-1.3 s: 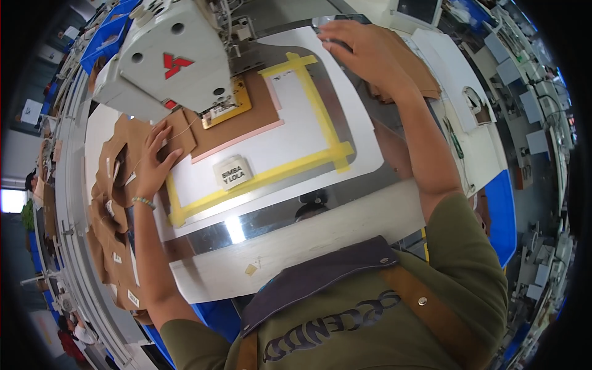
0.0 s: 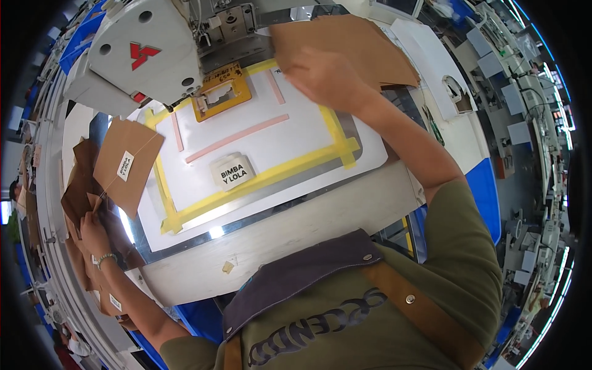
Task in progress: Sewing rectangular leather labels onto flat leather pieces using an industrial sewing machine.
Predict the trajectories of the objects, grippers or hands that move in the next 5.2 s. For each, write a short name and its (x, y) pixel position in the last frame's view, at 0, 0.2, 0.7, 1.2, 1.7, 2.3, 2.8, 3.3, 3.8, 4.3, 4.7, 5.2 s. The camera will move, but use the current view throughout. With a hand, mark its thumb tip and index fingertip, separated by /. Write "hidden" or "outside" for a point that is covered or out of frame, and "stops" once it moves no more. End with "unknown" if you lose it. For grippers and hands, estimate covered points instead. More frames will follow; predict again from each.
brown leather piece with label: (83, 190) (86, 192) (103, 216) stops
flat brown leather piece: (328, 51) (287, 66) (220, 115) (221, 112) (227, 110) (225, 110) stops
white BIMBA Y LOLA label: (233, 173) (233, 173) (233, 173) (233, 173) (233, 173) (233, 173) (233, 173) (234, 164) (221, 99) stops
left hand: (93, 215)/(90, 209) (99, 206)/(89, 185) (192, 166)/(191, 140) (199, 171)/(193, 142) (194, 172)/(185, 139) (191, 174)/(193, 147) (195, 173)/(192, 146) (200, 173)/(198, 143) (216, 141)/(214, 111) (220, 135)/(216, 108) (198, 137)/(192, 114) (198, 139)/(193, 116)
right hand: (293, 80)/(293, 77) (256, 114)/(256, 113) (221, 110)/(222, 99) (295, 138)/(281, 108) (292, 136)/(274, 98) (294, 143)/(276, 115) (277, 157)/(258, 137) (249, 176)/(242, 152) (228, 106)/(224, 92) (241, 113)/(235, 101) (237, 107)/(219, 107) (237, 112)/(221, 107)

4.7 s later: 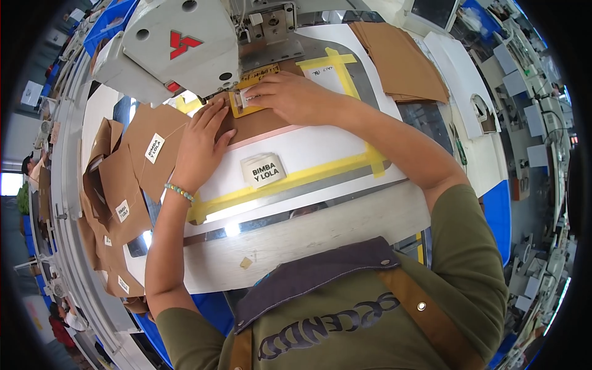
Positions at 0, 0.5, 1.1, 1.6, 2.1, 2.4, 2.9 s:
white BIMBA Y LOLA label: (252, 96) (252, 99) (250, 85) (251, 85) (232, 100) (232, 102) (243, 100)
left hand: (228, 131)/(225, 107) (228, 133)/(225, 109) (219, 132)/(215, 109) (229, 128)/(227, 102) (231, 124)/(232, 106) (234, 123)/(235, 108) (244, 122)/(245, 108)
right hand: (271, 105)/(252, 103) (270, 110)/(254, 104) (259, 106)/(248, 92) (305, 62)/(299, 50) (313, 64)/(309, 55) (313, 67)/(310, 58) (323, 58)/(316, 50)

